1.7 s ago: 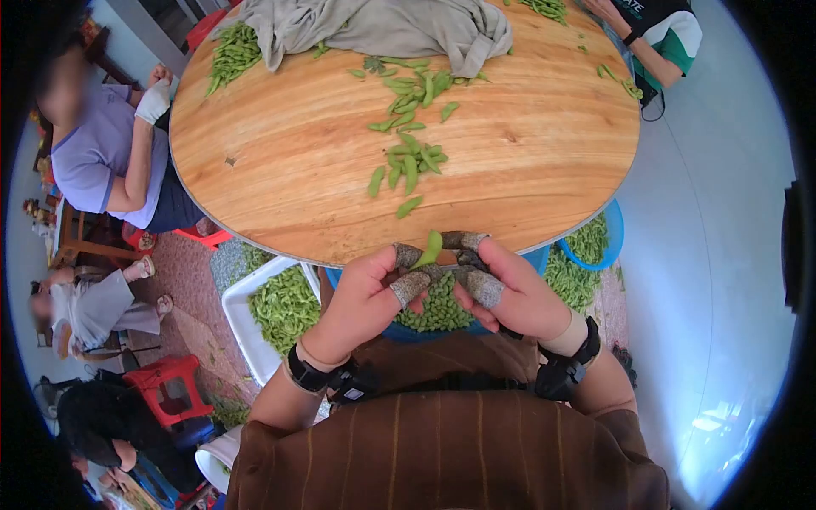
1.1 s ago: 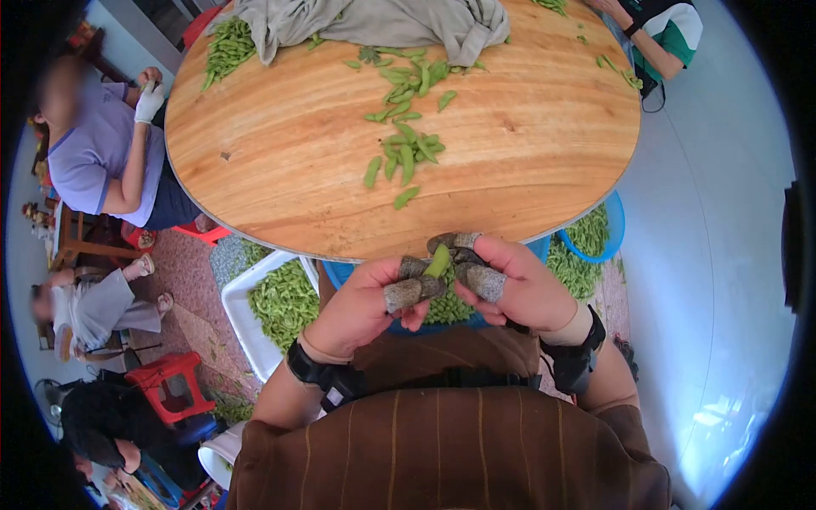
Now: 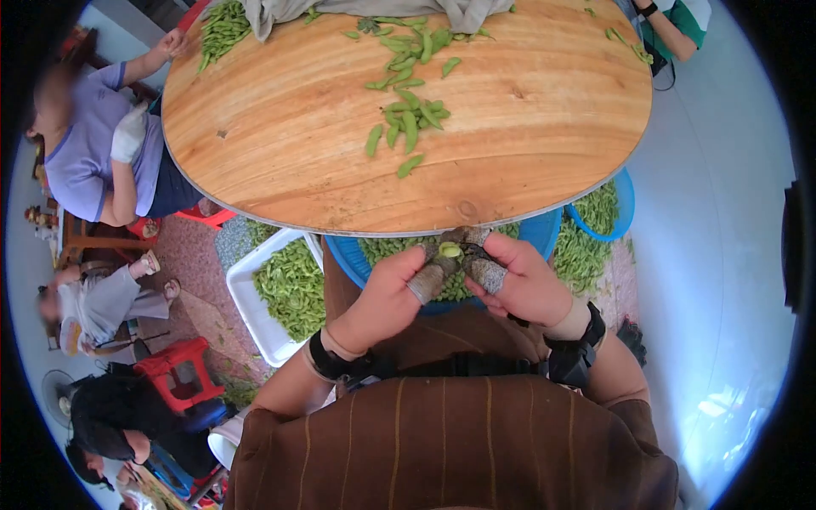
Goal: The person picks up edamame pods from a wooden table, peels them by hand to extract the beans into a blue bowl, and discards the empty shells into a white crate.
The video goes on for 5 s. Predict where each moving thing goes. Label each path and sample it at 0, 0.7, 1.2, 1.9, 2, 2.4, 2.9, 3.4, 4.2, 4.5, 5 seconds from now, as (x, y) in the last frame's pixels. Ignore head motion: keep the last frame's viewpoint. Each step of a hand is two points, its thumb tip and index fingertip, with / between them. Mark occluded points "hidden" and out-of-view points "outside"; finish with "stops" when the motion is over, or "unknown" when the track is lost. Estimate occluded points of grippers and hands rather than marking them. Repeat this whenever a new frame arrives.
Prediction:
small black cutting tool: (477, 252) (476, 263) (476, 264) (470, 267) (469, 267) (483, 272) (473, 270) (485, 271) (484, 271) (477, 274) (484, 277)
green edamame pod: (449, 251) (443, 264) (454, 289) (446, 278) (445, 279) (455, 287) (443, 292) (449, 296) (458, 298) (446, 277) (466, 309)
left hand: (440, 271)/(436, 272) (428, 286)/(432, 296) (442, 297)/(441, 311) (433, 291)/(434, 300) (430, 290)/(431, 301) (433, 292)/(436, 305) (426, 301)/(432, 301) (436, 302)/(457, 316) (427, 278)/(438, 292) (438, 297)/(432, 298) (443, 313)/(437, 307)
right hand: (472, 270)/(457, 265) (471, 278)/(478, 263) (466, 275)/(464, 284) (466, 284)/(473, 269) (466, 284)/(472, 269) (463, 292)/(462, 279) (455, 293)/(450, 294) (466, 293)/(461, 293) (462, 287)/(462, 277) (465, 284)/(465, 269) (462, 301)/(461, 284)

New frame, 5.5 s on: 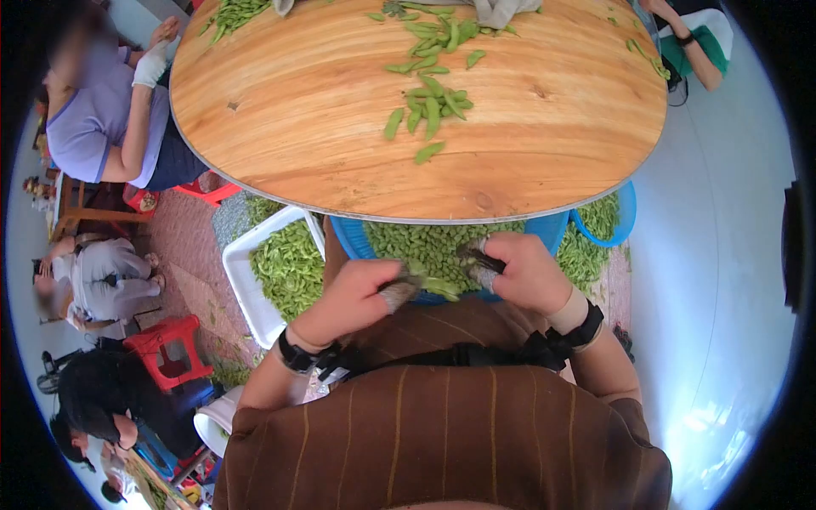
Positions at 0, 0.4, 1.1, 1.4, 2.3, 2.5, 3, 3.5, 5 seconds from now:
small black cutting tool: (487, 261) (485, 223) (450, 160) (465, 175) (498, 181) (499, 203) (500, 221) (515, 269) (491, 259)
green edamame pod: (428, 152) (428, 152) (435, 178) (451, 164) (450, 184) (449, 192) (465, 204) (473, 237) (454, 273)
left hand: (408, 293)/(400, 291) (262, 280)/(258, 286) (403, 251)/(396, 238) (414, 248)/(413, 233) (451, 208)/(458, 198) (453, 215)/(458, 204) (447, 225)/(457, 213) (451, 252)/(461, 256) (446, 278)/(438, 278)
right hand: (483, 271)/(484, 258) (474, 237)/(483, 224) (448, 174)/(461, 160) (462, 188)/(466, 170) (480, 195)/(469, 186) (496, 224)/(474, 187) (500, 243)/(469, 207) (498, 243)/(471, 234) (494, 269)/(499, 256)

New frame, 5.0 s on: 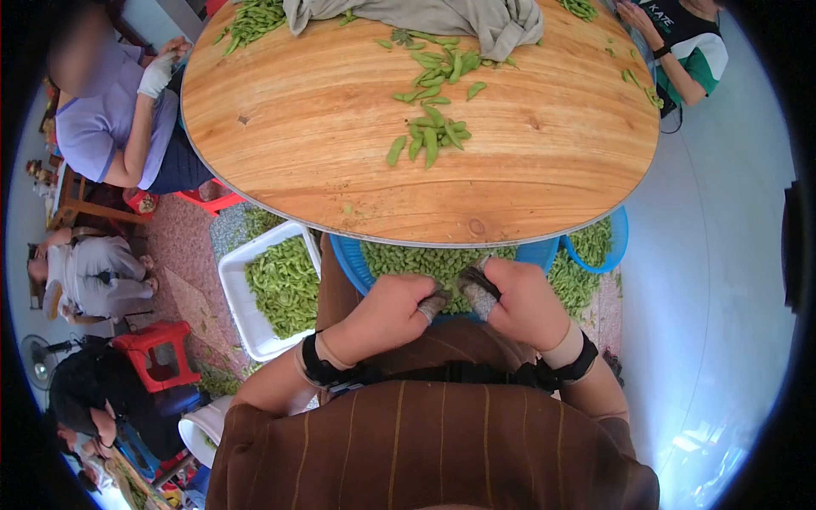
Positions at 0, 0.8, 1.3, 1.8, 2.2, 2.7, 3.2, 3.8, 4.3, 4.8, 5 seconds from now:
small black cutting tool: (482, 282) (469, 275) (483, 157) (510, 228) (487, 236) (505, 270) (488, 257) (470, 303) (484, 279) (477, 292) (466, 286)
green edamame pod: hidden hidden hidden (456, 231) (456, 211) (470, 243) (458, 240) (447, 304) (428, 283) (449, 304) (382, 274)
left hand: (438, 298)/(431, 298) (287, 280)/(283, 274) (406, 303)/(421, 282) (434, 216)/(443, 203) (443, 241)/(456, 241) (447, 268)/(447, 271) (438, 272)/(438, 270) (429, 324)/(432, 324) (412, 298)/(407, 298) (439, 333)/(438, 332) (369, 297)/(367, 296)
right hand: (484, 291)/(490, 279) (474, 294)/(471, 278) (467, 173)/(477, 162) (483, 241)/(475, 219) (483, 252)/(466, 235) (495, 264)/(468, 243) (482, 277)/(463, 263) (469, 317)/(477, 297) (482, 284)/(487, 272) (463, 317)/(469, 305) (458, 301)/(460, 281)

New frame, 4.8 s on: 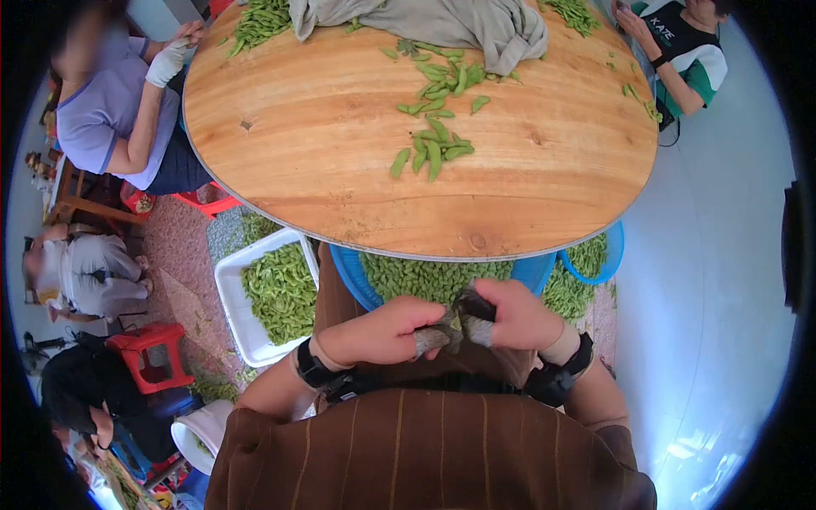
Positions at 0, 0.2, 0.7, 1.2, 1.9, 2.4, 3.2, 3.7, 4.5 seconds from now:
small black cutting tool: (477, 305) (466, 298) (447, 145) (507, 235) (483, 262) (506, 305) (497, 277) (479, 283) (456, 291)
green edamame pod: (450, 316) (384, 285) hidden hidden hidden hidden hidden hidden hidden
green edamame pod: (435, 161) (435, 161) (433, 163) (455, 261) (454, 241) (463, 269) (455, 272) (438, 288) hidden
left hand: (440, 344)/(439, 343) (371, 308)/(368, 307) (359, 281)/(349, 273) (436, 257)/(456, 262) (439, 270)/(445, 259) (442, 292)/(449, 289) (442, 294)/(447, 303) (422, 313)/(419, 321) (317, 302)/(307, 290)
right hand: (464, 329)/(469, 317) (458, 313)/(461, 294) (436, 166)/(451, 147) (477, 244)/(473, 217) (475, 285)/(456, 247) (489, 276)/(466, 273) (478, 287)/(483, 265) (481, 296)/(487, 285) (455, 303)/(463, 291)

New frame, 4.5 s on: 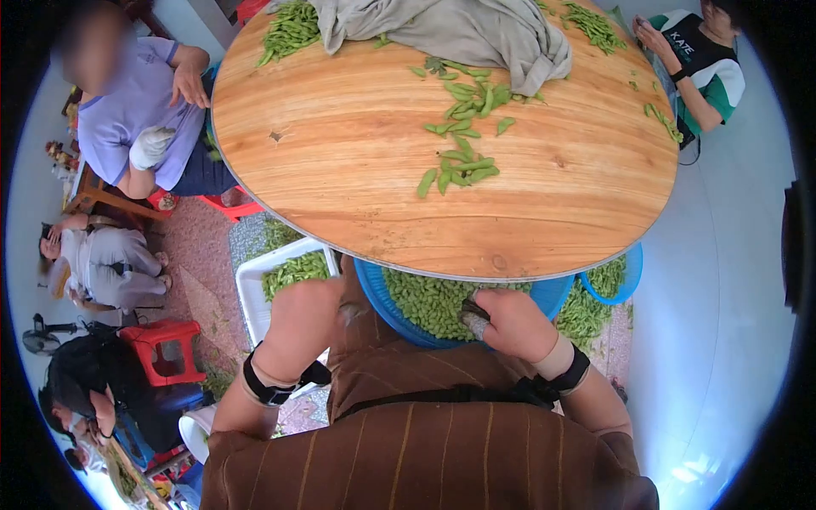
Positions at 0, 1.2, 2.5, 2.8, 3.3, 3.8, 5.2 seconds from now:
small black cutting tool: (476, 310) (513, 284) (496, 312) (495, 309) (496, 320) (495, 308) (519, 288)
green edamame pod: (426, 182) (485, 274) (481, 312) (467, 318) (467, 332) hidden hidden
left hand: (339, 313)/(331, 302) (461, 281)/(467, 274) (464, 332)/(470, 335) (451, 340)/(453, 345) (455, 345)/(453, 336) (315, 324)/(312, 314) (459, 319)/(463, 310)
right hand: (474, 321)/(482, 310) (507, 302)/(494, 291) (487, 328)/(495, 304) (491, 325)/(501, 307) (484, 335)/(488, 330) (478, 317)/(479, 318) (503, 306)/(508, 291)

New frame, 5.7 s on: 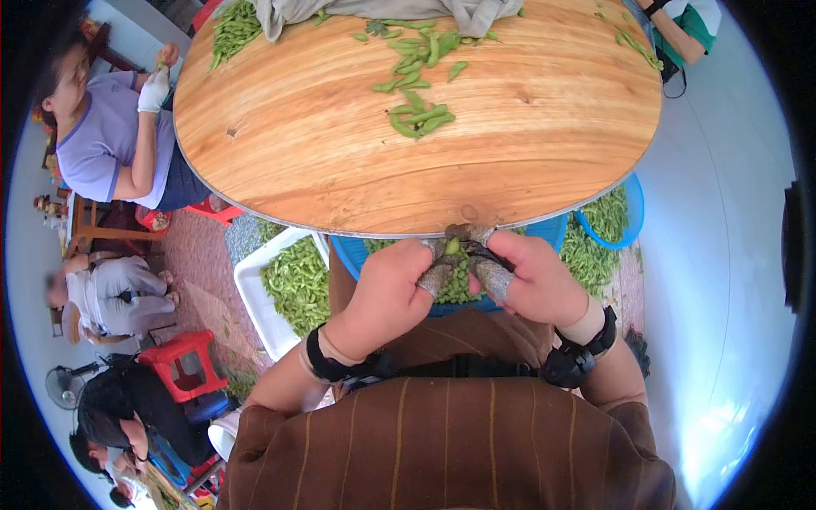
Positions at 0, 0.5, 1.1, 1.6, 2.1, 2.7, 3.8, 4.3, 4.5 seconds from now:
small black cutting tool: (488, 255) (480, 268) (455, 267) (470, 280) (500, 222) (489, 231) (492, 264) (484, 248) (490, 248)
green edamame pod: hidden hidden hidden hidden (453, 203) (460, 215) (456, 265) (452, 238) (454, 238)
left hand: (437, 265)/(441, 261) (412, 243)/(437, 265) (330, 277)/(321, 268) (394, 135)/(396, 118) (411, 214)/(423, 183) (438, 253)/(451, 243) (431, 282)/(439, 289) (431, 263)/(436, 253) (437, 263)/(439, 250)
right hand: (492, 274)/(471, 270) (465, 278)/(455, 253) (448, 284)/(453, 269) (469, 293)/(475, 281) (476, 241)/(477, 227) (481, 260)/(469, 233) (479, 283)/(455, 270) (476, 270)/(458, 244) (483, 275)/(465, 243)

